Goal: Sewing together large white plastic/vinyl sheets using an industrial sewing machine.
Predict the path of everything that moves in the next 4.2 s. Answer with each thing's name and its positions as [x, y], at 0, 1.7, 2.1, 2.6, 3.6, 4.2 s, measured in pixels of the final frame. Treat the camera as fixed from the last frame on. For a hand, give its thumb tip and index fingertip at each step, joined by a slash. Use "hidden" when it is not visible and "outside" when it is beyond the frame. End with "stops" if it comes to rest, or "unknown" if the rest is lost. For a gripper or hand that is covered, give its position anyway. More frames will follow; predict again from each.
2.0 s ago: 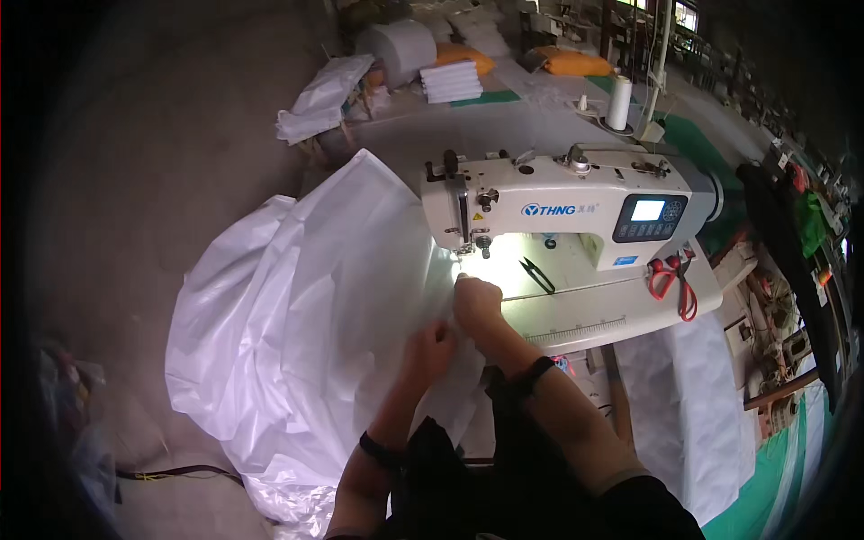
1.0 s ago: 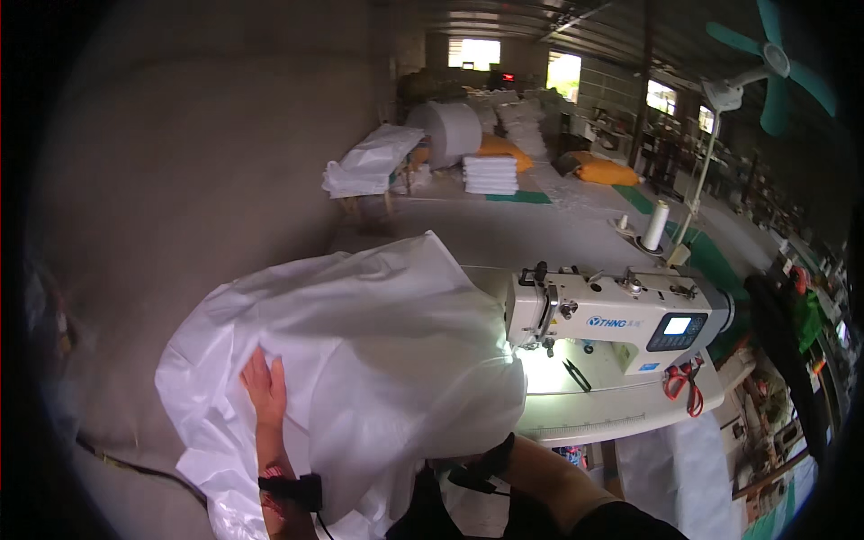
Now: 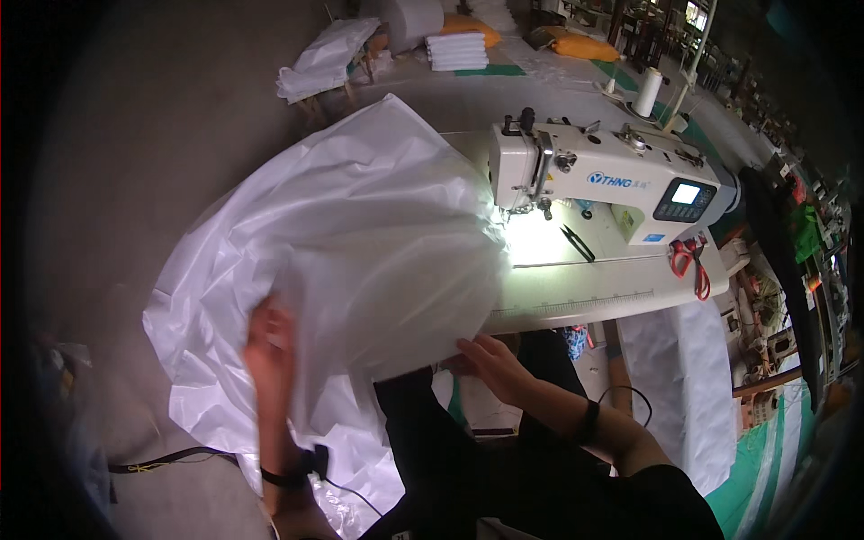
large white woven plastic sheet: [331, 277] [356, 299] [351, 303] [354, 298] [365, 302] [368, 311]
left hand: [283, 322]/[274, 301] [380, 398]/[365, 375] [473, 323]/[463, 314] [495, 299]/[487, 304] [512, 348]/[508, 348] [524, 398]/[519, 398]
right hand: [462, 346]/[451, 342] [502, 341]/[493, 336] [502, 293]/[504, 288] [493, 320]/[489, 322] [520, 399]/[519, 404] [478, 343]/[458, 359]

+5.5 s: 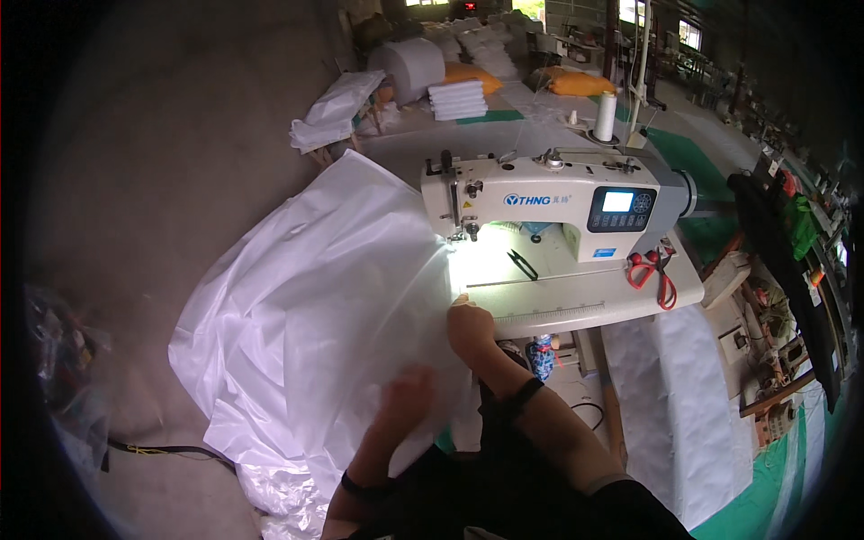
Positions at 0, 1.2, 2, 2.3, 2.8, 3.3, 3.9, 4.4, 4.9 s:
large white woven plastic sheet: [324, 310] [327, 294] [318, 296] [324, 300] [324, 298] [326, 299] [328, 293] [324, 305] [321, 307]
left hand: [429, 379]/[424, 374] [375, 325]/[361, 303] [348, 318]/[347, 298] [345, 308]/[344, 291] [427, 348]/[421, 349] [436, 358]/[430, 343] [453, 360]/[449, 353] [458, 342]/[452, 339] [466, 342]/[465, 337]
right hand: [461, 313]/[469, 301] [416, 386]/[416, 374] [415, 346]/[400, 347] [447, 385]/[442, 392] [440, 364]/[429, 372] [424, 376]/[426, 370] [407, 388]/[402, 380] [475, 295]/[478, 296] [465, 296]/[470, 290]

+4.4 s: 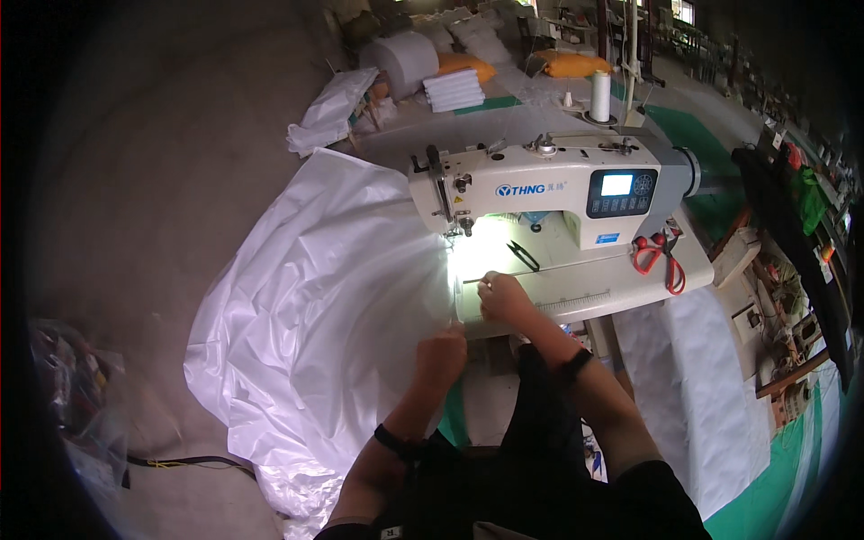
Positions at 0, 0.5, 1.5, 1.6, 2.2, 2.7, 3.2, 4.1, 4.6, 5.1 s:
large white woven plastic sheet: [324, 310] [319, 314] [323, 290] [320, 289] [324, 278] [325, 281] [319, 290] [295, 305] [264, 322] [279, 359]
black thread snips: [524, 256] [524, 256] [524, 256] [524, 256] [524, 256] [524, 256] [516, 252] [449, 251] [464, 273] [464, 273]
left hand: [461, 339]/[455, 336] [469, 339]/[467, 334] [361, 279]/[345, 262] [360, 272]/[345, 256] [426, 301]/[419, 281] [435, 297]/[414, 266] [428, 264]/[406, 237] [385, 278]/[384, 269] [327, 407]/[333, 395] [286, 444]/[278, 448]
right hand: [476, 289]/[480, 291] [466, 292]/[472, 285] [455, 286]/[458, 282] [456, 281]/[458, 280] [460, 289]/[460, 286] [461, 278]/[467, 273] [519, 262]/[526, 256] [448, 277]/[449, 264] [390, 273]/[414, 246] [377, 427]/[366, 416]

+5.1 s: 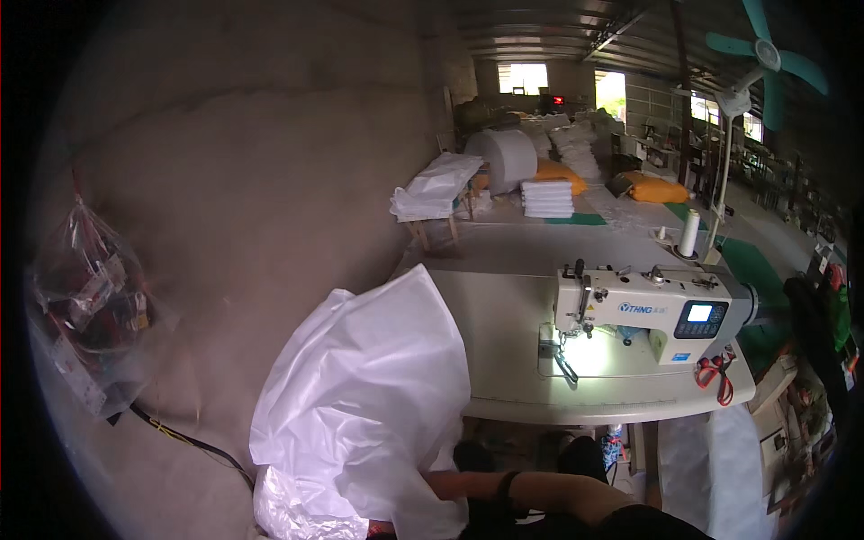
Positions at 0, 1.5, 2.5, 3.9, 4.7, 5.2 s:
large white woven plastic sheet: [371, 398] [515, 210] hidden hidden hidden hidden
black thread snips: [566, 367] [582, 369] hidden [630, 351] stops
large white woven plastic sheet: hidden hidden hidden [414, 474] [373, 493] [497, 438]
left hand: [322, 474]/[310, 474] [471, 402]/[480, 393] [441, 451]/[431, 453] [388, 417]/[375, 429] [400, 412]/[388, 369] [223, 266]/[214, 261]
right hand: [430, 487]/[420, 474] [583, 370]/[592, 365] [547, 412]/[538, 380] [477, 458]/[477, 416] [452, 403]/[446, 390] [694, 433]/[694, 430]

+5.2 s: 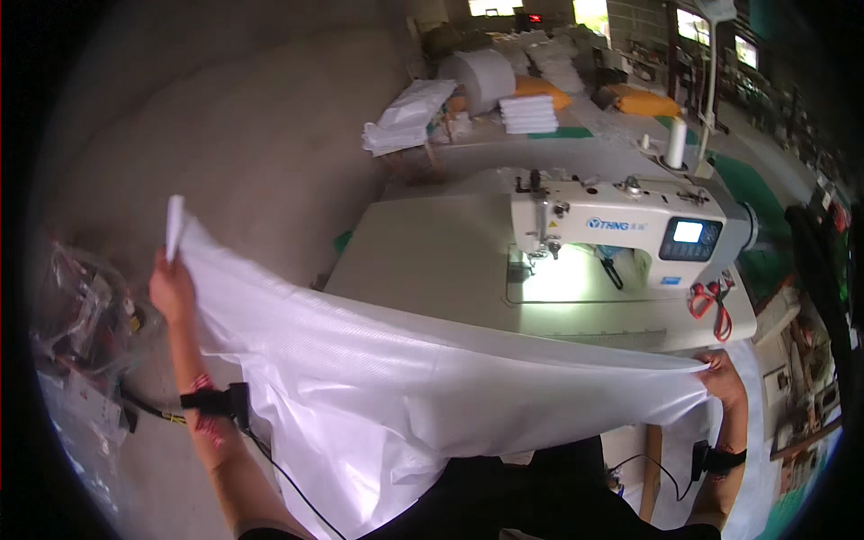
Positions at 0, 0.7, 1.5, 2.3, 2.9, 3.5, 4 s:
large white woven plastic sheet: [391, 398] [439, 397] [452, 372] [492, 383] [530, 386] stops
clear plastic liner sheet: hidden hidden hidden [315, 435] [315, 435] [320, 418] [304, 396]
left hand: [174, 251]/[168, 248] [460, 284]/[436, 266] [405, 292]/[388, 280] [385, 326]/[369, 314] [388, 410]/[386, 411] [331, 373]/[334, 376] [272, 321]/[277, 322]
right hand: [685, 375]/[686, 371] [650, 417]/[660, 398] [650, 397]/[646, 402] [433, 285]/[438, 263] [442, 275]/[434, 254] stops

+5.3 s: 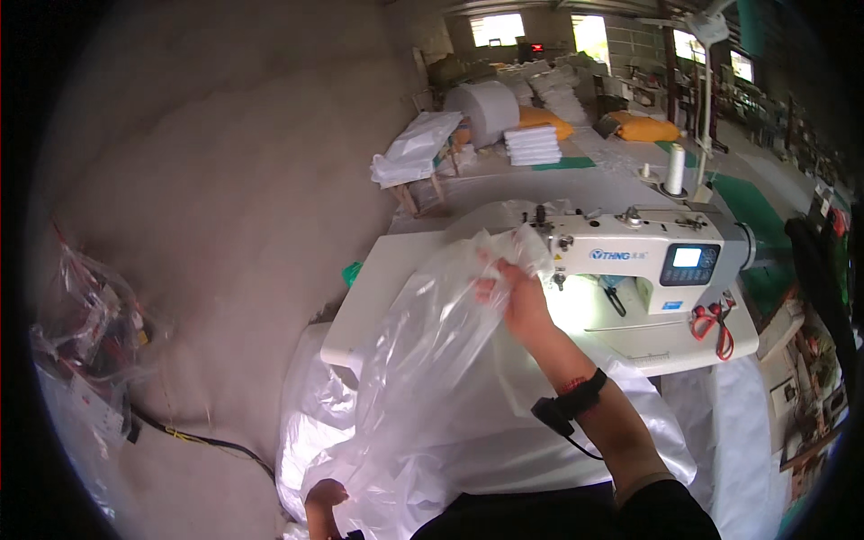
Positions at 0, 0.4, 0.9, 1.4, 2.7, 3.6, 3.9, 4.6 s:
large white woven plastic sheet: [553, 425] [553, 425] [553, 425] [553, 425] [553, 425] [553, 425] [553, 425] [463, 413]
clear plastic liner sheet: [419, 364] [445, 405] [467, 398] [478, 398] [504, 391] [491, 379] [454, 392] [458, 393]
left hand: [352, 479]/[347, 479] [444, 354]/[433, 334] [428, 337]/[437, 335] [439, 352]/[450, 343] [358, 268]/[354, 271] [402, 440]/[389, 423] [325, 426]/[320, 417] [440, 350]/[431, 326]
right hand: [506, 259]/[509, 237] [476, 320]/[455, 306] [532, 328]/[528, 344] [558, 328]/[547, 354] [754, 485]/[753, 490] [564, 392]/[560, 359] [568, 382]/[561, 363] [533, 485]/[526, 477]

